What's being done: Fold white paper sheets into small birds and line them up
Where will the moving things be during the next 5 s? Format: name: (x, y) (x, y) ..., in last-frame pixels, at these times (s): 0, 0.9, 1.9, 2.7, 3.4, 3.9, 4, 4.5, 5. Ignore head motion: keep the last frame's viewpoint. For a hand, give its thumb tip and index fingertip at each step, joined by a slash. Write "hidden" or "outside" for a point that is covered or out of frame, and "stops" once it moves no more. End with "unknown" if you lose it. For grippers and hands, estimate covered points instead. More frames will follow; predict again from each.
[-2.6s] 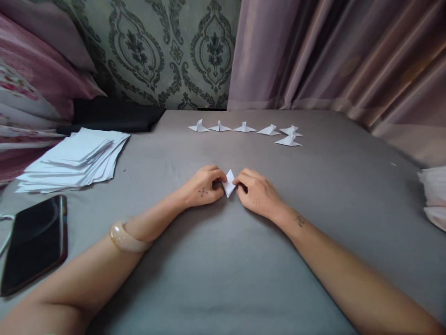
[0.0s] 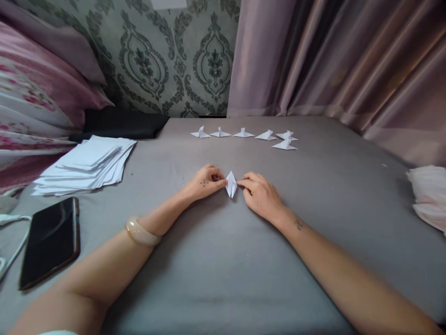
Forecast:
white folded paper bird: (231, 184) (233, 187) (233, 167) (234, 172) (238, 174) (237, 179) (236, 180) (236, 183) (233, 177)
left hand: (226, 180)/(223, 182) (231, 182)/(230, 184) (225, 176)/(230, 172) (236, 177)/(223, 158) (237, 179)/(235, 180) (239, 181)/(232, 182) (239, 180)/(230, 178) (238, 181)/(233, 181) (231, 173)/(229, 177)
right hand: (248, 187)/(236, 185) (239, 182)/(234, 180) (243, 175)/(246, 173) (243, 175)/(240, 176) (241, 177)/(238, 176) (241, 180)/(233, 179) (239, 181)/(233, 178) (237, 180)/(234, 179) (236, 181)/(237, 185)

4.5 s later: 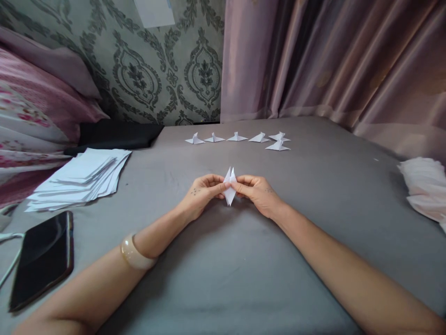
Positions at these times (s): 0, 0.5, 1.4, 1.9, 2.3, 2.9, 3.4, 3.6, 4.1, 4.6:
white folded paper bird: (230, 186) (227, 180) (225, 178) (224, 177) (230, 182) (232, 188) (233, 188) (233, 187) (233, 191) (230, 188)
left hand: (232, 184)/(228, 184) (225, 177)/(223, 181) (227, 177)/(223, 181) (227, 176)/(226, 179) (234, 183)/(237, 179) (237, 185)/(240, 186) (236, 186)/(239, 188) (237, 187)/(238, 188) (233, 184)/(237, 187) (227, 184)/(226, 178)
right hand: (230, 183)/(228, 183) (229, 184)/(231, 188) (224, 192)/(226, 195) (229, 195)/(227, 195) (234, 180)/(235, 180) (235, 180)/(241, 174) (234, 178)/(234, 182) (236, 175)/(234, 179) (238, 172)/(234, 181) (234, 184)/(235, 182)

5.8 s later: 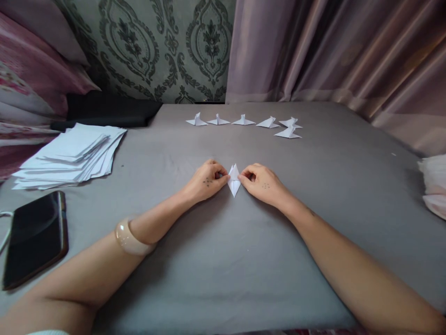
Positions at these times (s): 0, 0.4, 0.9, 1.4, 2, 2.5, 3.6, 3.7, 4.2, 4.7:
white folded paper bird: (234, 181) (234, 180) (234, 180) (235, 181) (234, 181) (234, 181) (238, 165) (240, 166) (236, 171) (234, 175)
left hand: (229, 177)/(227, 180) (230, 174)/(227, 181) (229, 176)/(227, 179) (229, 179)/(236, 183) (225, 185)/(228, 189) (226, 178)/(227, 179) (236, 171)/(231, 160) (238, 172)/(232, 167) (232, 171)/(233, 172) (230, 183)/(227, 185)
right hand: (240, 177)/(241, 181) (240, 177)/(241, 181) (240, 177)/(241, 181) (240, 177)/(243, 180) (239, 178)/(243, 179) (240, 178)/(240, 178) (236, 169)/(236, 164) (235, 169)/(236, 164) (246, 173)/(236, 173) (242, 183)/(238, 185)

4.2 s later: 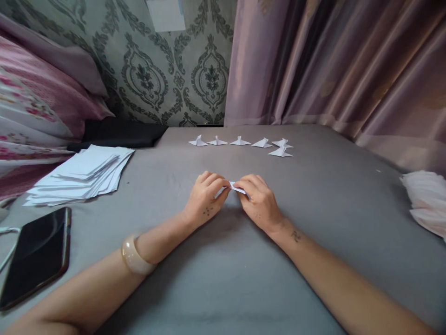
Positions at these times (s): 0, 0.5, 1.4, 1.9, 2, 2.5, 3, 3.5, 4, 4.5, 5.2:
left hand: (229, 187)/(230, 188) (227, 199)/(225, 200) (227, 194)/(225, 195) (222, 205)/(229, 206) (222, 205)/(229, 208) (224, 190)/(224, 192) (223, 193)/(223, 184) (226, 194)/(226, 192) (225, 190)/(224, 192) (225, 190)/(224, 193) (228, 190)/(224, 195)
right hand: (242, 189)/(232, 189) (239, 199)/(235, 200) (238, 194)/(240, 196) (236, 196)/(236, 197) (238, 196)/(237, 194) (241, 198)/(237, 199) (240, 199)/(236, 197) (234, 196)/(231, 195) (232, 192)/(232, 195) stops

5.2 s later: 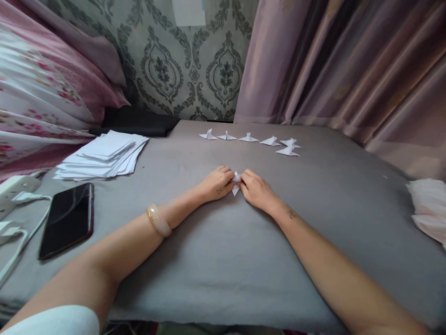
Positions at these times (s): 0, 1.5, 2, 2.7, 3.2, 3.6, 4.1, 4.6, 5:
left hand: (235, 182)/(231, 186) (237, 182)/(235, 176) (238, 181)/(236, 182) (236, 179)/(236, 184) (239, 180)/(239, 184) stops
right hand: (239, 182)/(240, 186) (245, 185)/(243, 178) (245, 185)/(241, 181) (241, 173)/(240, 180) (242, 176)/(241, 180) (240, 176)/(243, 180) (239, 177)/(244, 179) stops

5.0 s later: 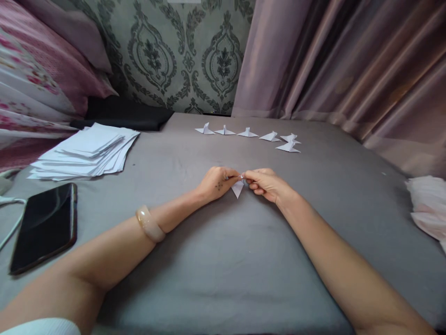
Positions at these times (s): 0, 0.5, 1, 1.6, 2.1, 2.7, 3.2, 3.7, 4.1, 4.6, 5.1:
left hand: (240, 177)/(241, 182) (239, 177)/(241, 181) (240, 178)/(242, 180) (237, 184)/(236, 176) (241, 180)/(230, 184) (228, 181)/(225, 183) (229, 184)/(230, 176) (236, 182)/(237, 180) stops
right hand: (242, 177)/(249, 179) (243, 176)/(249, 178) (243, 176)/(244, 178) (250, 178)/(248, 172) (255, 177)/(253, 173) (248, 186)/(245, 189) (242, 185)/(241, 188) (242, 182)/(241, 181) (243, 182)/(241, 183) (238, 175)/(237, 182) (240, 179)/(241, 182)

